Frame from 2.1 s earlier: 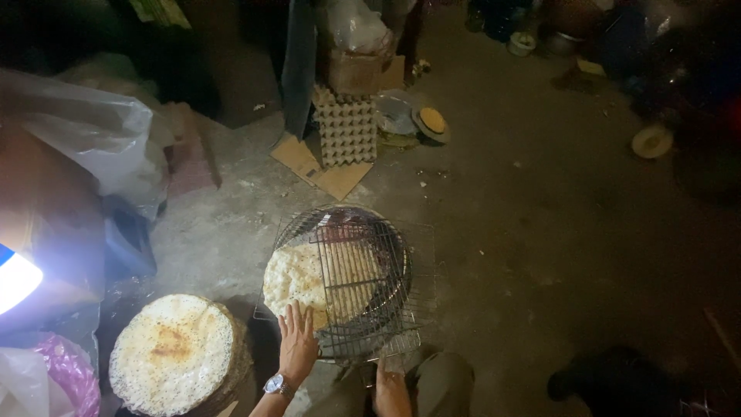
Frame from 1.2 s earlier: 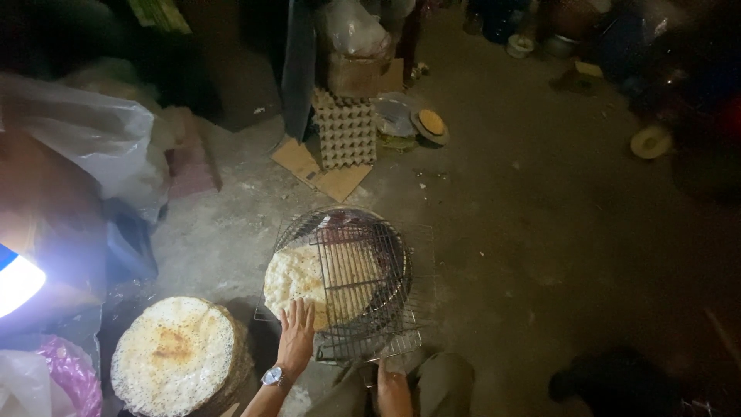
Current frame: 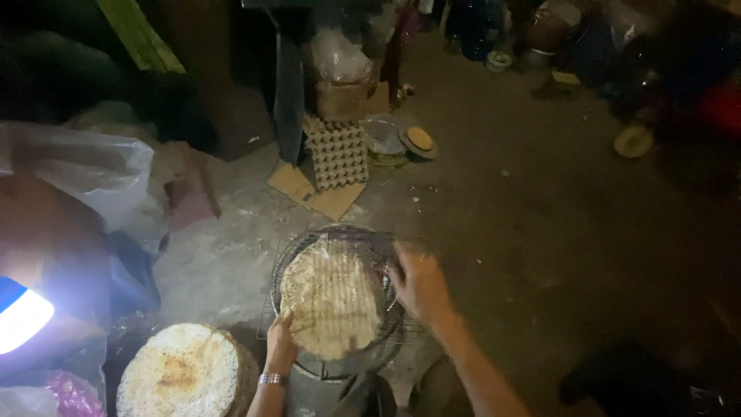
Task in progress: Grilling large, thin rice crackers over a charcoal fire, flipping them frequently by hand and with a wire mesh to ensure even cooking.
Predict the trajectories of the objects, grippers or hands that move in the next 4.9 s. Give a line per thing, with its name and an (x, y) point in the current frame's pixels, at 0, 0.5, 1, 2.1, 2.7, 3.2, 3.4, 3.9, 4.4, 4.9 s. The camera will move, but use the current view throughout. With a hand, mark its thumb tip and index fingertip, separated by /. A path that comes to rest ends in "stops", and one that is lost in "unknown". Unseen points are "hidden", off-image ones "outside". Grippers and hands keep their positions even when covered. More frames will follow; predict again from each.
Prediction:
puffed round rice cracker: (331, 298) (333, 299) (331, 301) (331, 301) (331, 301) (331, 301) (331, 301) (331, 302) (330, 302) (336, 278)
wire grill rack with handle: (361, 246) (369, 296) (370, 295) (370, 296) (370, 296) (370, 295) (370, 295) (370, 296) (369, 295) (366, 257)
left hand: (288, 334)/(292, 309) (293, 326)/(290, 323) (290, 353)/(291, 354) (292, 363)/(294, 361) (291, 365)/(294, 363) (293, 363)/(288, 359) (297, 368)/(283, 345) (307, 356)/(302, 323) (301, 343)/(309, 315) (337, 299)/(335, 292)
right hand: (394, 271)/(398, 242) (367, 396)/(374, 357) (378, 394)/(373, 362) (365, 399)/(376, 364) (364, 399)/(377, 363) (368, 399)/(377, 364) (372, 399)/(376, 364) (374, 398)/(377, 363) (375, 394)/(375, 362) (416, 303)/(421, 266)

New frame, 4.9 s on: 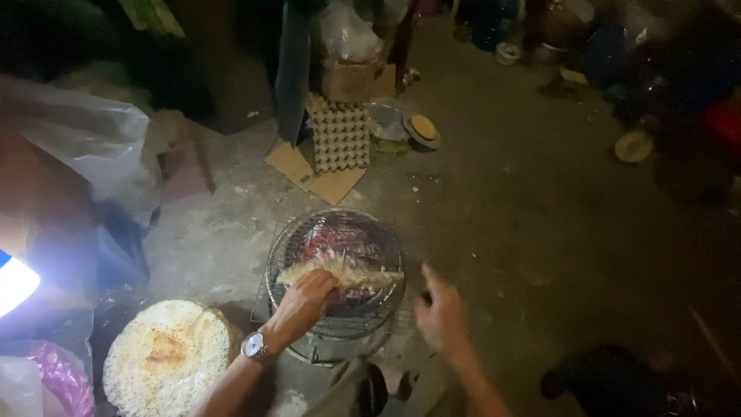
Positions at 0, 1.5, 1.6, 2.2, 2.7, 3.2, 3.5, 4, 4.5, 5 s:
puffed round rice cracker: (338, 273) (338, 286) stops
wire grill rack with handle: (368, 253) (367, 288) stops
left hand: (339, 295)/(337, 287) (287, 302)/(280, 296) (285, 307)/(281, 300) (282, 345)/(283, 341) (287, 356)/(290, 354) (290, 362)/(293, 361) (293, 364)/(295, 362) (298, 363)/(296, 356) stops
right hand: (417, 301)/(424, 264) (364, 384)/(366, 350) (367, 387)/(368, 350) (364, 390)/(366, 360) (363, 391)/(366, 361) (356, 391)/(366, 360) (359, 391)/(367, 359) stops

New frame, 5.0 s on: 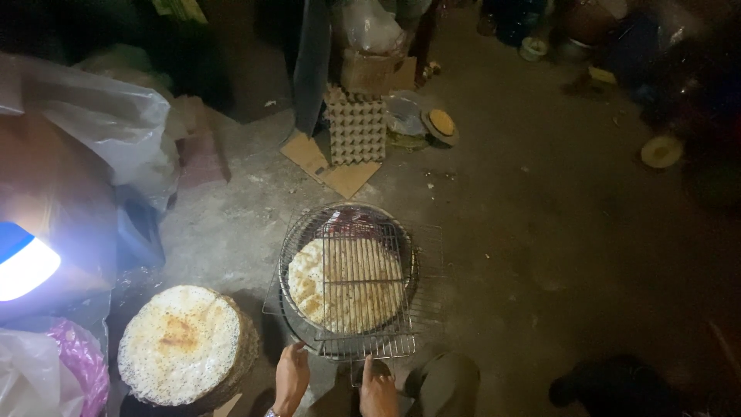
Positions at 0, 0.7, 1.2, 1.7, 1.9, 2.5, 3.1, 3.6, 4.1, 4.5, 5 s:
puffed round rice cracker: (346, 285) (346, 285) (346, 285) (346, 285) (346, 285) (345, 281) (346, 263) (343, 276) (356, 275) stops
wire grill rack with handle: (375, 285) (375, 285) (375, 285) (375, 285) (376, 285) (374, 270) (399, 235) (387, 222) (380, 278) stops
left hand: (304, 355)/(304, 346) (306, 355)/(304, 345) (307, 355)/(305, 344) (308, 354)/(304, 342) (307, 355)/(303, 342) (347, 342)/(341, 312) (361, 281)/(362, 268) (306, 316)/(308, 294) (336, 337)/(329, 333) (312, 356)/(318, 349) (317, 350)/(322, 347)
right hand: (367, 385)/(371, 355) (366, 386)/(372, 356) (366, 385)/(370, 355) (368, 386)/(371, 355) (366, 386)/(372, 355) (377, 359)/(388, 324) (416, 259)/(429, 227) (410, 240)/(422, 206) (385, 373)/(378, 343) (375, 379)/(377, 346) (376, 381)/(377, 350)

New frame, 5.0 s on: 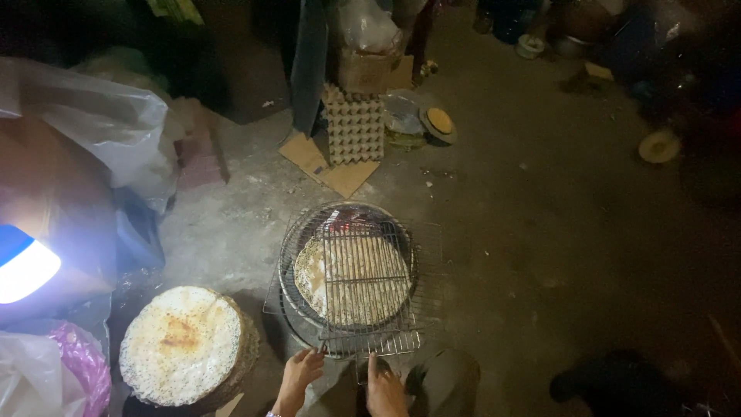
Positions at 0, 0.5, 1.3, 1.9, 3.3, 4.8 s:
left hand: (314, 353)/(320, 349) (312, 354)/(318, 354) (310, 351)/(315, 357) (311, 355)/(316, 351) (349, 343)/(343, 294) (328, 336)/(338, 329)
right hand: (373, 383)/(374, 352) (372, 383)/(375, 353) (370, 386)/(375, 354) (372, 385)/(374, 352) (376, 358)/(388, 323) (371, 381)/(374, 347)

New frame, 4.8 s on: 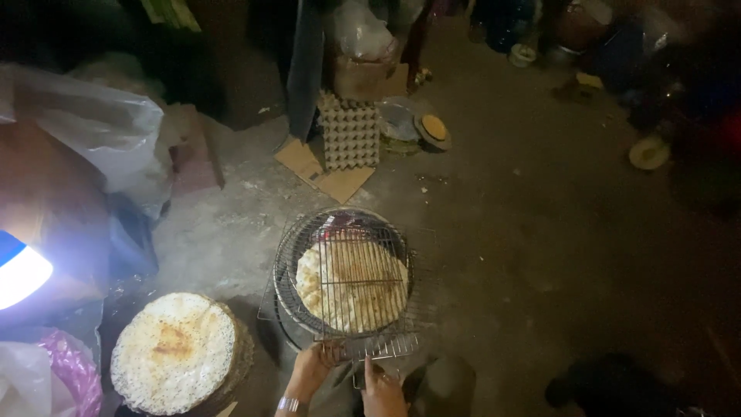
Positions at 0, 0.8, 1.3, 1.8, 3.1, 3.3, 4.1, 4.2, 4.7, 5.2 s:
wire grill rack with handle: (372, 287) (373, 292) (373, 293) (373, 294) (372, 293) (372, 293) (373, 294) (373, 294) (370, 277) (388, 251)
left hand: (322, 344)/(332, 337) (307, 378)/(318, 374) (308, 382)/(320, 374) (309, 369)/(314, 364) (306, 360)/(312, 356) (307, 359)/(313, 356) (310, 362)/(313, 358) (310, 361)/(313, 358) (344, 361)/(330, 330) (358, 308)/(362, 292)
right hand: (365, 389)/(368, 355) (365, 394)/(368, 361) (363, 396)/(368, 362) (364, 395)/(368, 363) (368, 396)/(369, 363) (367, 397)/(367, 364) (366, 396)/(368, 364) (367, 396)/(368, 364) (374, 370)/(382, 334) (410, 290)/(417, 251)

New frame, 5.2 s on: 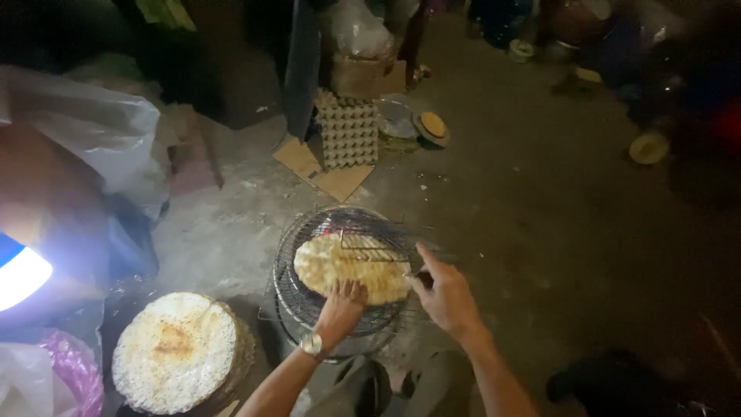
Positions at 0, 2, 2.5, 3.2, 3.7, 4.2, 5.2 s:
puffed round rice cracker: (352, 269) (148, 342) (159, 352) stops
wire grill rack with handle: (388, 246) (349, 287) (349, 287) hidden hidden hidden hidden
left hand: (358, 304)/(362, 288) (131, 368)/(105, 376) outside outside unknown

